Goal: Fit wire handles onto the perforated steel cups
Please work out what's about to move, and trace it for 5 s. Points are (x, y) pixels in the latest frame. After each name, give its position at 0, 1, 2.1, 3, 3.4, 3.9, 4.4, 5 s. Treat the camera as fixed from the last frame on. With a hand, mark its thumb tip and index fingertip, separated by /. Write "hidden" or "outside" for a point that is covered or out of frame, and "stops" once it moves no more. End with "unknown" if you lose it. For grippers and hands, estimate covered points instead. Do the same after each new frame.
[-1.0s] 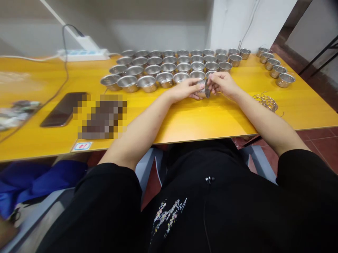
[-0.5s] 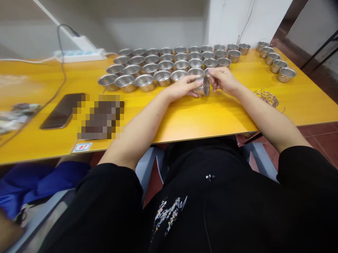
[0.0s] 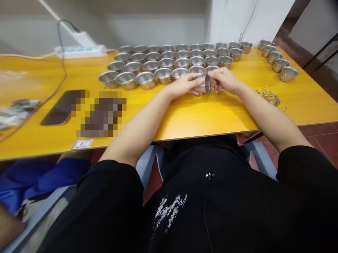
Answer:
left hand: (208, 78)/(207, 81) (209, 82)/(208, 78) (210, 90)/(208, 79) (209, 93)/(208, 79) (208, 93)/(208, 79) (206, 93)/(208, 79) (205, 92)/(208, 78) (208, 93)/(209, 79)
right hand: (202, 69)/(216, 79) (200, 78)/(214, 85) (201, 81)/(214, 83) (201, 81)/(217, 84) (201, 82)/(216, 83) (202, 84)/(216, 84) (204, 85)/(216, 84) (200, 82)/(214, 85)

